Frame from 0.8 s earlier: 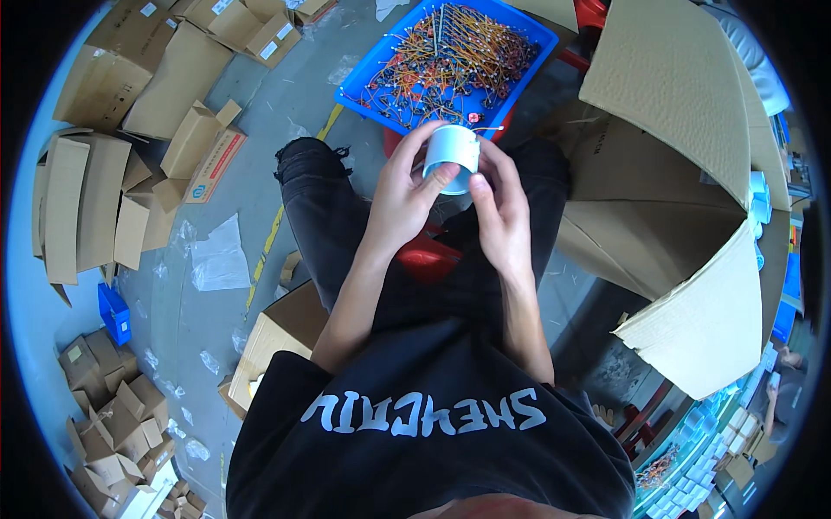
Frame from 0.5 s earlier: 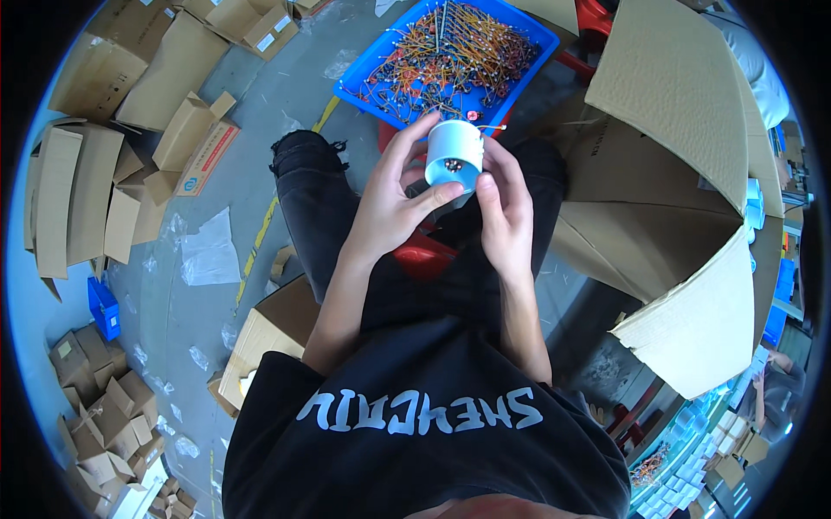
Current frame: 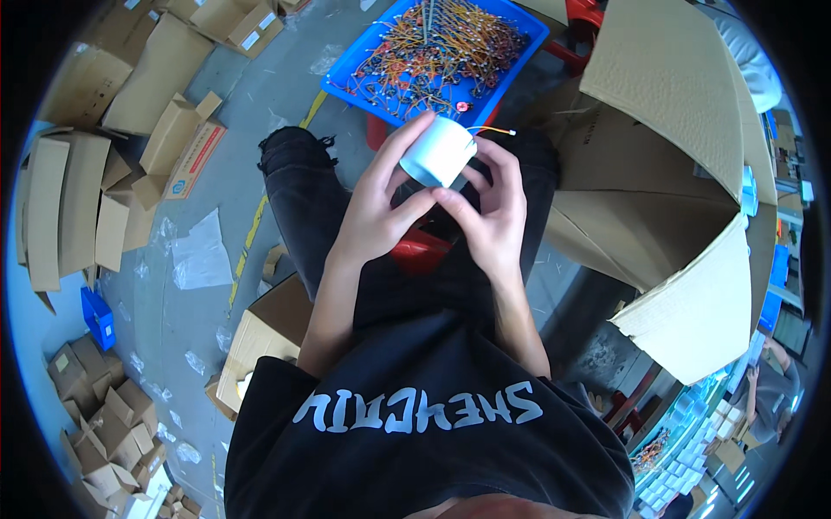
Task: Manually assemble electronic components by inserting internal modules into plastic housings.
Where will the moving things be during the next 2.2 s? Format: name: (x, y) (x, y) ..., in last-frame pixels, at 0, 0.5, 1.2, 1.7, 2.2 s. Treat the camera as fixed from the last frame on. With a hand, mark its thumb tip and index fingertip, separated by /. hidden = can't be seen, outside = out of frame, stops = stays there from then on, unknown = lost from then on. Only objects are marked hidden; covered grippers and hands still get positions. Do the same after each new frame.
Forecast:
light blue cylindrical plastic housing with wire: (438, 152) (482, 197) (719, 413) (731, 376) (706, 365)
left hand: (446, 193)/(429, 122) (472, 238)/(471, 159) (522, 238)/(527, 223) (400, 160)/(401, 161) (636, 327)/(635, 322)
right hand: (443, 187)/(471, 143) (474, 234)/(506, 210) (710, 451)/(730, 419) (734, 385)/(730, 383) (692, 391)/(719, 380)

